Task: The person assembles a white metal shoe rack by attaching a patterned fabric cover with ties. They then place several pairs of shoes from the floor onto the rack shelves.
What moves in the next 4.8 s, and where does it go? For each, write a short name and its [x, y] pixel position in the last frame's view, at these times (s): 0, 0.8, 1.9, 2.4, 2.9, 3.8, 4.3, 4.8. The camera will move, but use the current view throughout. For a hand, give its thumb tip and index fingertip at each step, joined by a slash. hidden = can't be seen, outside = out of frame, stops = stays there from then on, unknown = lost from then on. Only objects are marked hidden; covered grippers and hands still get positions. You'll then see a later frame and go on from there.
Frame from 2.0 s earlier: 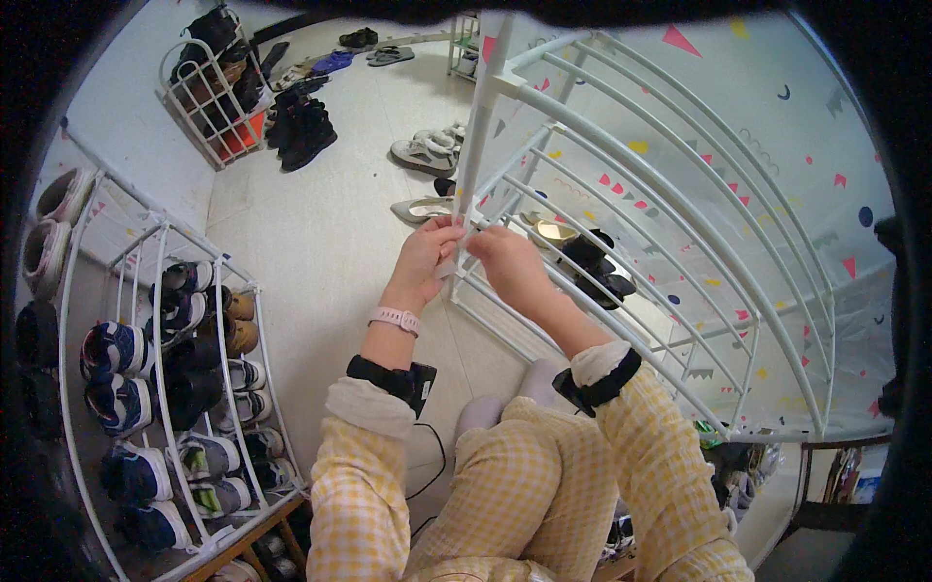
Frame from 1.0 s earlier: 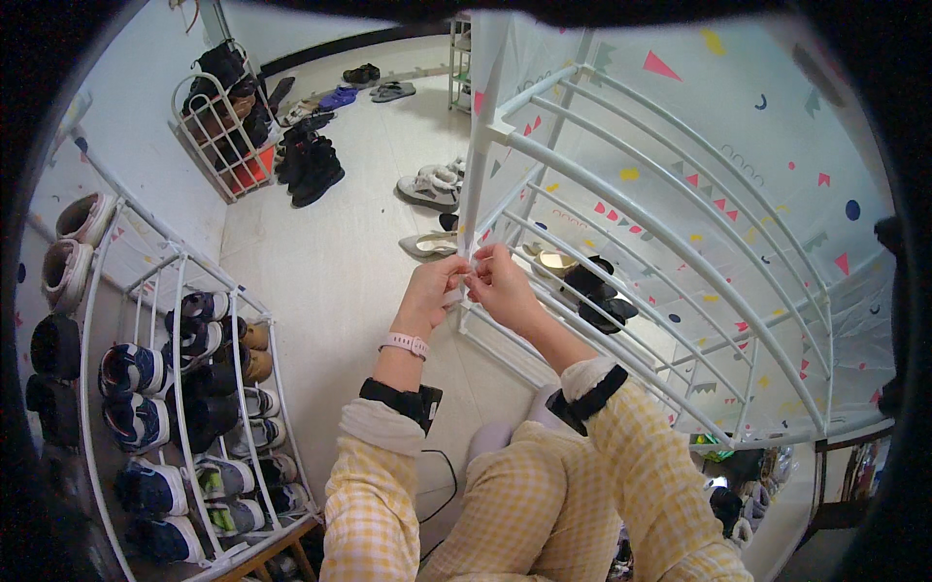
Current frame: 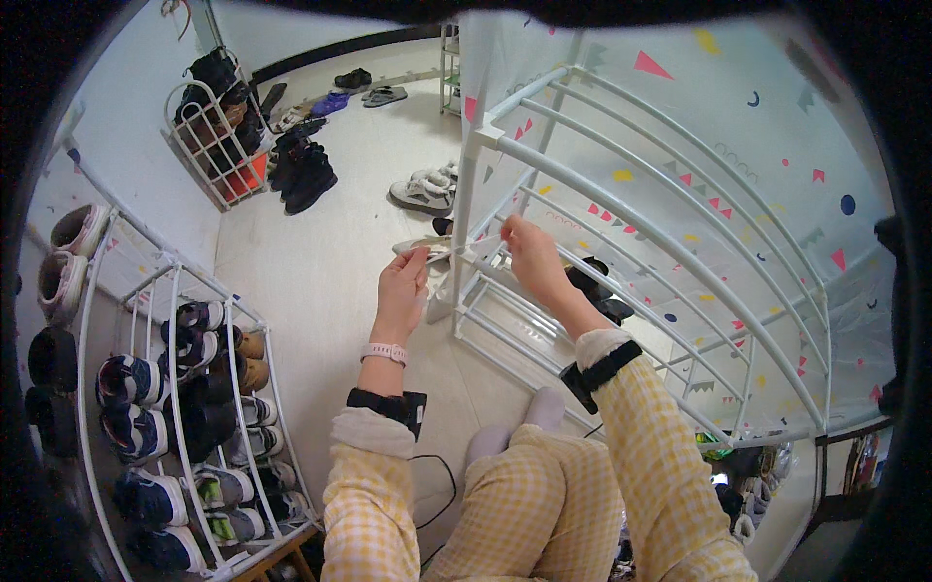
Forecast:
white metal shoe rack: [644, 276] [644, 276] [644, 276] [644, 276] [619, 288] [617, 333] [598, 322] [599, 328]
patterned fabric cover with ties: [699, 178] [699, 175] [698, 180] [690, 180] [656, 184] [608, 224] [622, 250] [632, 258]
left hand: [425, 248]/[428, 251] [441, 260]/[447, 243] [451, 254]/[452, 250] [424, 280]/[421, 275] [459, 304]/[445, 289] [460, 312]/[453, 297] [461, 310]/[457, 295] [466, 323]/[459, 313]
right hand: [511, 243]/[507, 237] [464, 242]/[465, 247] [459, 259]/[466, 267] [503, 249]/[511, 247] [490, 370]/[493, 355] [461, 321]/[459, 317] [474, 311]/[468, 310] [476, 341]/[466, 340]

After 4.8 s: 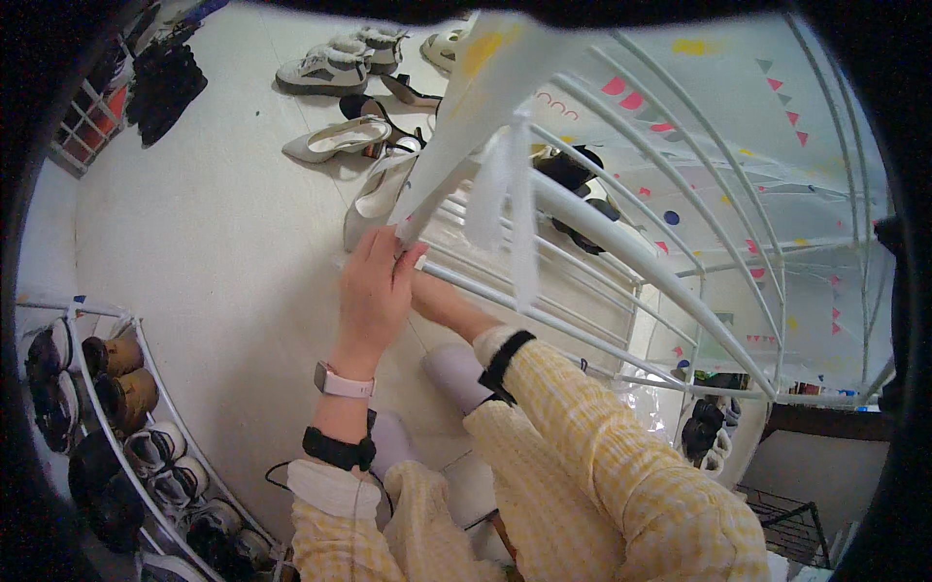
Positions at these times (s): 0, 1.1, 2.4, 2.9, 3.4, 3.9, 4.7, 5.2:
white metal shoe rack: [633, 247] [690, 258] [679, 254] [654, 226] [633, 242] [623, 301] [546, 348] [546, 348]
patterned fabric cover with ties: [692, 153] [841, 145] [837, 119] [805, 93] [768, 107] [690, 70] [518, 154] [518, 148]
left hand: [423, 250]/[405, 234] [363, 354]/[347, 337] [315, 361]/[300, 341] [290, 353]/[285, 349] [308, 360]/[302, 348] [322, 346]/[322, 340] [336, 340]/[334, 336] [319, 328]/[309, 325]
right hand: [424, 267]/[407, 267] [843, 413]/[832, 408] [828, 411]/[829, 398] [829, 395]/[826, 383] [815, 375]/[825, 370] [574, 452]/[569, 440] [363, 325]/[365, 327] [364, 325]/[356, 325]

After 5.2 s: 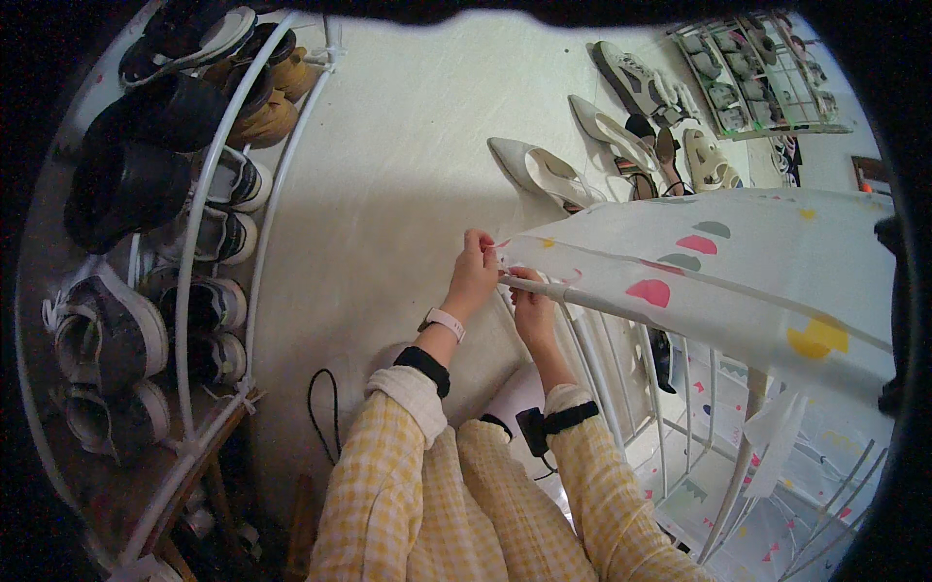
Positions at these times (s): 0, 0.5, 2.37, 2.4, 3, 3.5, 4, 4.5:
left hand: [491, 251]/[484, 241] [497, 266]/[489, 252] [499, 308]/[498, 310] [499, 307]/[497, 309] [497, 305]/[501, 313] [498, 305]/[499, 315] [498, 310]/[497, 323] [493, 311]/[490, 324]
right hand: [520, 283]/[511, 275] [519, 277]/[519, 268] [496, 326]/[495, 326] [496, 327]/[496, 327] [505, 303]/[507, 294] [504, 308]/[503, 292] [521, 313]/[538, 307] [499, 319]/[497, 314]

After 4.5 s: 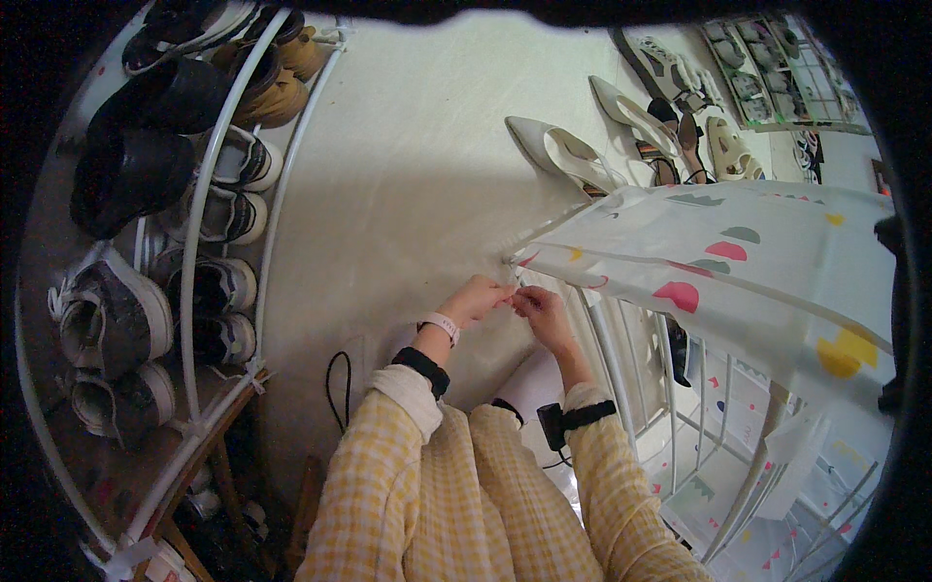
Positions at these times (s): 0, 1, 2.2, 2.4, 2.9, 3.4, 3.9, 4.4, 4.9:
white metal shoe rack: [717, 415] [717, 415] [717, 415] [717, 415] [717, 415] [717, 415] [717, 415] [717, 415] [799, 441]
patterned fabric cover with ties: [757, 284] [755, 283] [757, 284] [757, 284] [758, 282] [760, 283] [757, 285] [771, 278] [874, 404]
left hand: [510, 292]/[505, 305] [502, 294]/[509, 293] [504, 281]/[510, 275] [507, 277]/[516, 272] [503, 274]/[508, 268] [506, 272]/[507, 267] [484, 265]/[483, 262] [479, 258]/[474, 233] [746, 306]/[775, 252]
right hand: [515, 301]/[513, 295] [539, 266]/[536, 265] [513, 278]/[506, 272] [512, 278]/[505, 271] [512, 276]/[507, 271] [512, 281]/[509, 273] [530, 274]/[524, 282] [535, 323]/[540, 313] [651, 548]/[664, 549]

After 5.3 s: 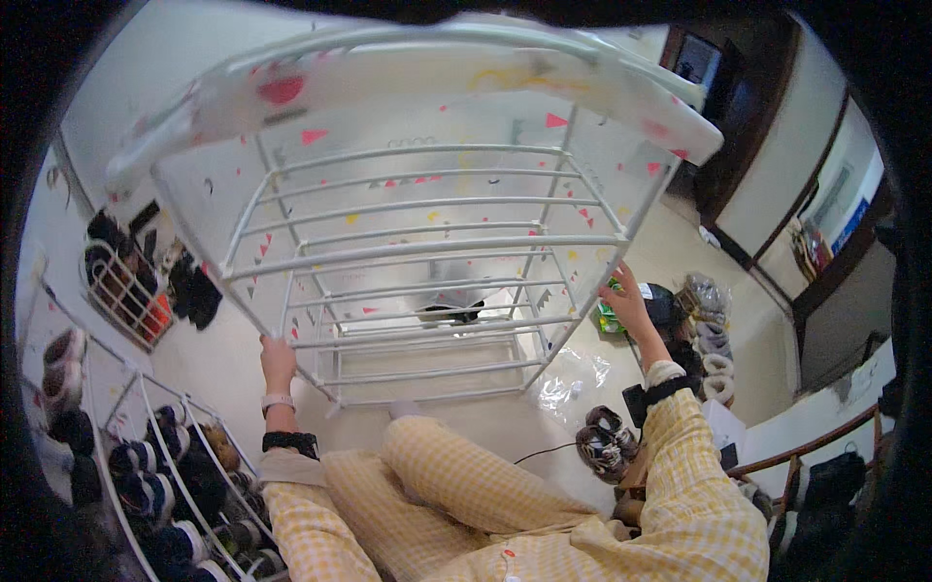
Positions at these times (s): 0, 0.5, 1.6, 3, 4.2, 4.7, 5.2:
white metal shoe rack: [430, 269] [419, 253] [425, 256] [439, 264] [422, 276] [413, 270] [412, 272]
patterned fabric cover with ties: [430, 160] [424, 153] [388, 147] [383, 166] [408, 186] stops
left hand: [286, 346]/[274, 334] [376, 341]/[370, 325] [567, 274]/[567, 256] [576, 261]/[567, 222] [583, 322]/[575, 317] [558, 348]/[552, 346] [545, 367]/[541, 367]
right hand: [600, 289]/[615, 263] [560, 307]/[561, 302] [582, 260]/[592, 264] [565, 301]/[571, 304] [577, 327]/[576, 321] [567, 330]/[565, 328] [542, 352]/[554, 347]

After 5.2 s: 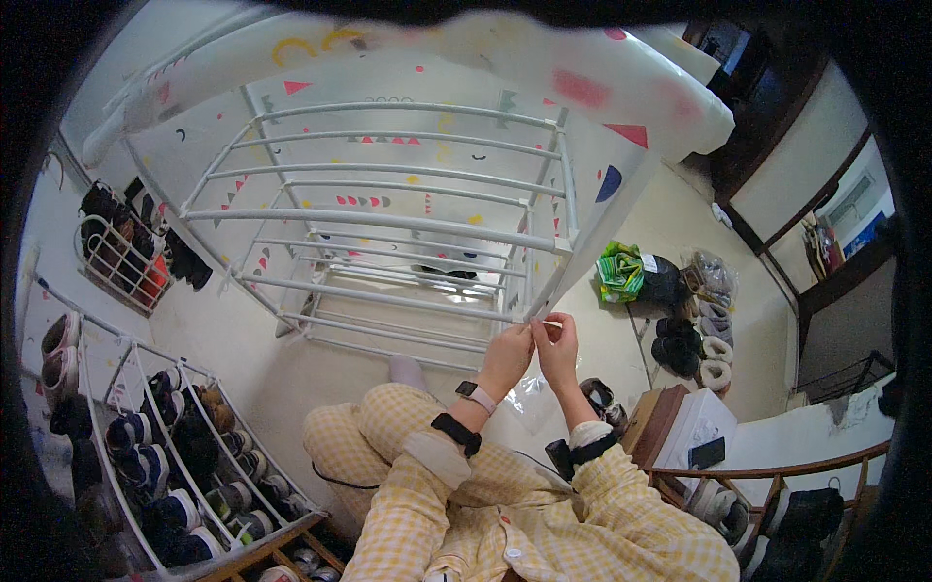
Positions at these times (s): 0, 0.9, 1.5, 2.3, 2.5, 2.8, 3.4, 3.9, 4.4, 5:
patterned fabric cover with ties: [400, 138] [418, 118] [425, 121] [423, 117] [422, 116] stops
left hand: [534, 340]/[529, 340] [540, 301]/[534, 309] [533, 305]/[532, 304] [536, 305]/[536, 310] [530, 307]/[527, 307] [525, 308]/[520, 306] [525, 308]/[520, 305] [524, 305]/[522, 300] [528, 299]/[529, 296] [504, 317]/[502, 318]
right hand: [533, 323]/[546, 319] [543, 309]/[547, 315] [539, 309]/[542, 317] [541, 306]/[541, 310] [539, 306]/[539, 312] [535, 315]/[536, 317] [525, 326]/[529, 318] [529, 329]/[533, 323] [532, 329]/[531, 326] [541, 354]/[539, 351]

